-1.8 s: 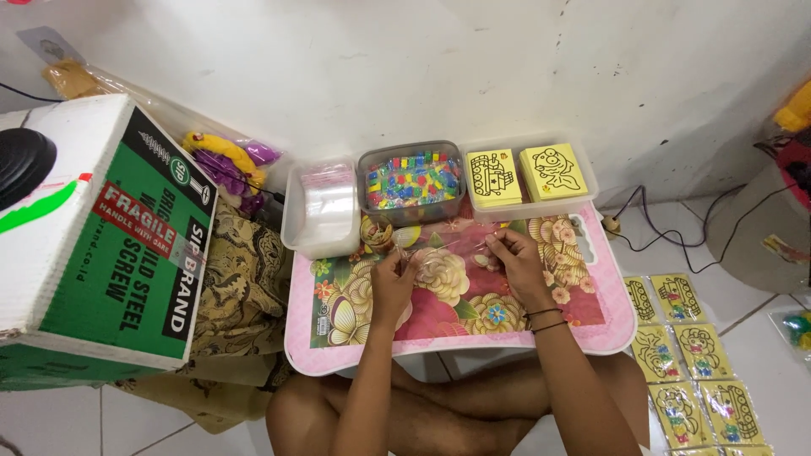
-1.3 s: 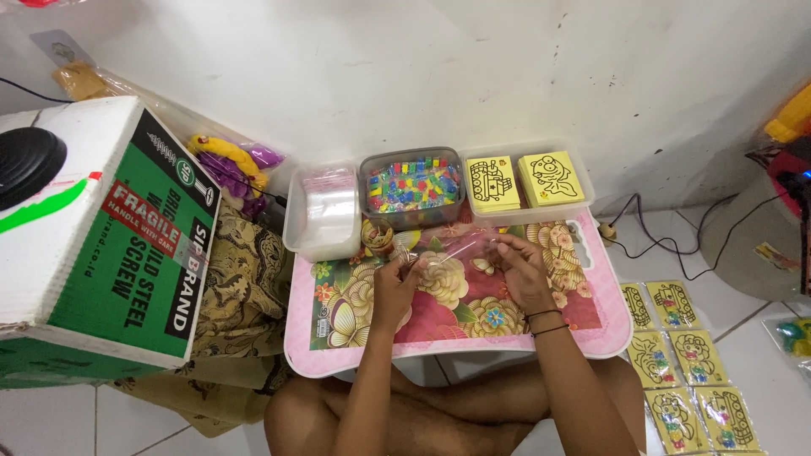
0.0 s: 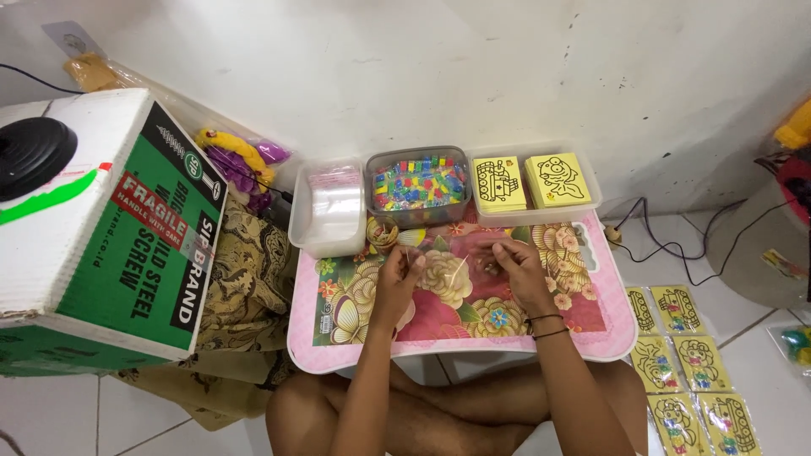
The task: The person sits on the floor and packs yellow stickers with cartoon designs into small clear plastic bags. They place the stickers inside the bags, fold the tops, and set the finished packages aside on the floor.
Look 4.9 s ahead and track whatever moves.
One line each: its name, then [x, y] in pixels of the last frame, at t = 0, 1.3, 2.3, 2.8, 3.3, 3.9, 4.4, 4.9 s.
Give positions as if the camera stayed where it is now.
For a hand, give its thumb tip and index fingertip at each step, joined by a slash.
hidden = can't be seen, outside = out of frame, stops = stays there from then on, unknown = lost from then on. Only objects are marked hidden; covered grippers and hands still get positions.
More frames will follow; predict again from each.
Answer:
yellow tank sticker: [498, 181] [498, 181] [498, 181] [498, 181] [501, 173] [504, 167] [550, 226] [531, 241]
right hand: [492, 242]/[479, 242] [487, 258]/[483, 232] [527, 239]/[549, 219] [507, 196]/[529, 191] [504, 194]/[526, 187] [513, 184]/[523, 169] [576, 221]/[581, 214] [557, 236]/[557, 225]

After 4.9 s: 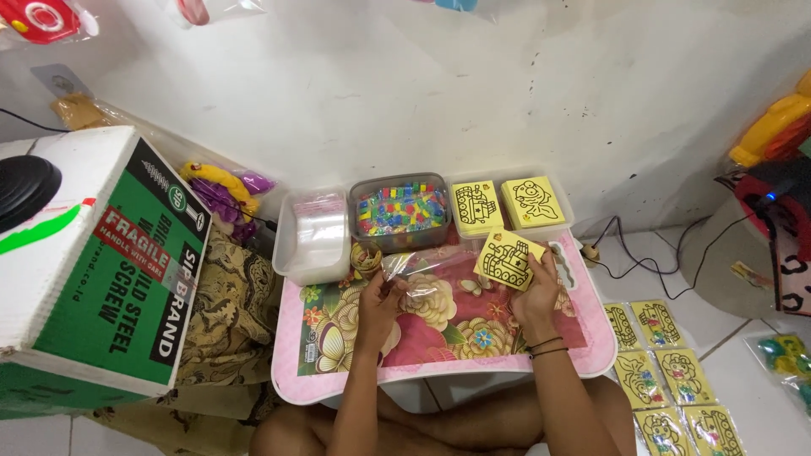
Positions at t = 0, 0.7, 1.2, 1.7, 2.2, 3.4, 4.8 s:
yellow tank sticker: [509, 260] [495, 266] [498, 260] [495, 265] [486, 270] [446, 276] [430, 280]
left hand: [406, 278]/[406, 287] [405, 280]/[405, 282] [410, 282]/[409, 283] [403, 279]/[404, 280] [414, 286]/[413, 285] [419, 296]/[416, 286] [420, 296]/[419, 283]
right hand: [535, 255]/[535, 244] [519, 261]/[519, 240] [524, 259]/[525, 241] [520, 259]/[520, 242] [490, 268]/[501, 247] [480, 275]/[482, 259] [471, 285]/[466, 269]

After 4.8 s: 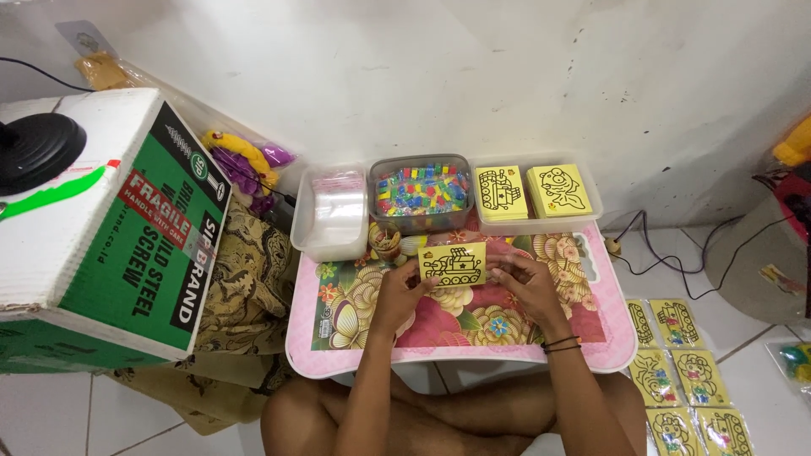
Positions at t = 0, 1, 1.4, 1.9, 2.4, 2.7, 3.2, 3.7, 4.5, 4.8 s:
left hand: [438, 280]/[438, 266] [435, 278]/[433, 264] [436, 279]/[435, 263] [437, 278]/[434, 262] [435, 280]/[434, 264] [435, 279]/[434, 266] [433, 275]/[435, 267] [421, 267]/[430, 259] stops

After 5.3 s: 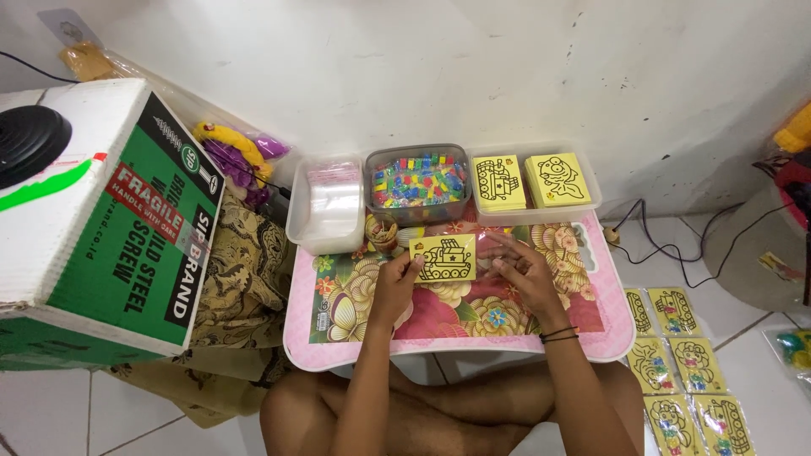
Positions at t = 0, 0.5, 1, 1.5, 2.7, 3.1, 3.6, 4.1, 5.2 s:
right hand: [496, 262]/[491, 232] [495, 264]/[490, 231] [495, 264]/[490, 232] [495, 263]/[490, 231] [506, 246]/[499, 230] stops

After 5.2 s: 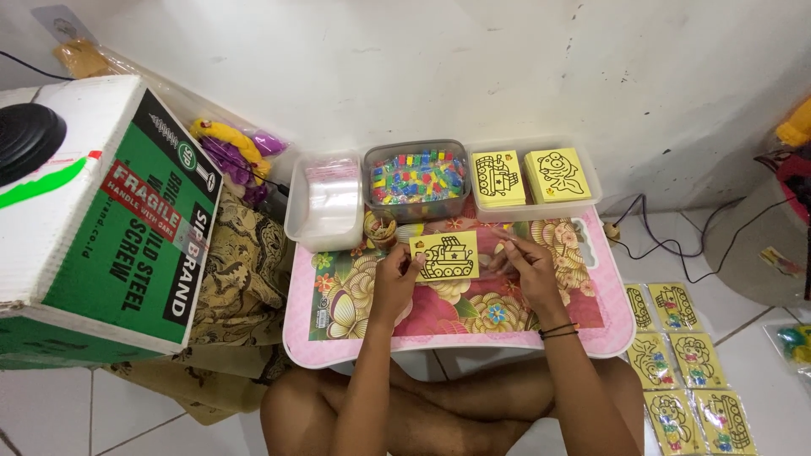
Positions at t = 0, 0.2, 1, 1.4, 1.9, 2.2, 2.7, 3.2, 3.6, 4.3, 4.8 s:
right hand: [506, 241]/[495, 230] [505, 241]/[495, 228] [509, 240]/[498, 226] [507, 241]/[498, 226] [505, 239]/[490, 225] [508, 240]/[494, 226] [509, 241]/[494, 231] [509, 242]/[495, 229] [509, 240]/[496, 244] [525, 234]/[509, 238] [530, 231]/[519, 234]

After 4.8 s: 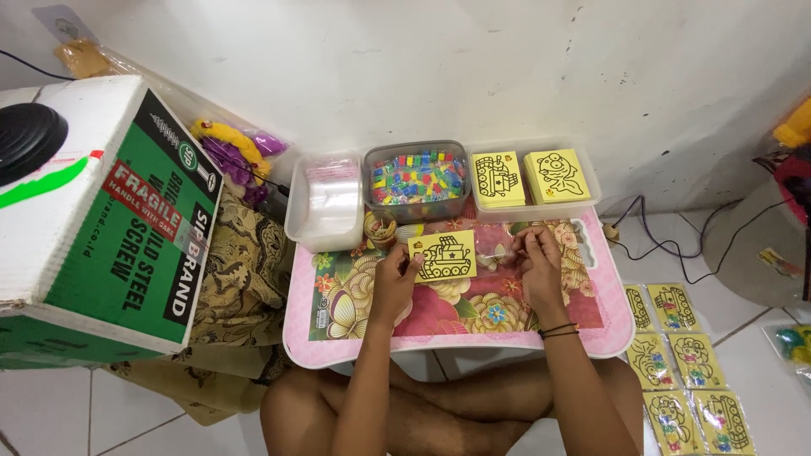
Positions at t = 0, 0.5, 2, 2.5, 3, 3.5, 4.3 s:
small packet of colorful pieces: hidden hidden [419, 193] [480, 191] [506, 246] [462, 251] [441, 253]
right hand: [530, 232]/[519, 235] [529, 231]/[521, 227] [415, 191]/[431, 207] [482, 192]/[481, 181] [524, 245]/[521, 235] [479, 254]/[487, 235] [458, 250]/[470, 256]

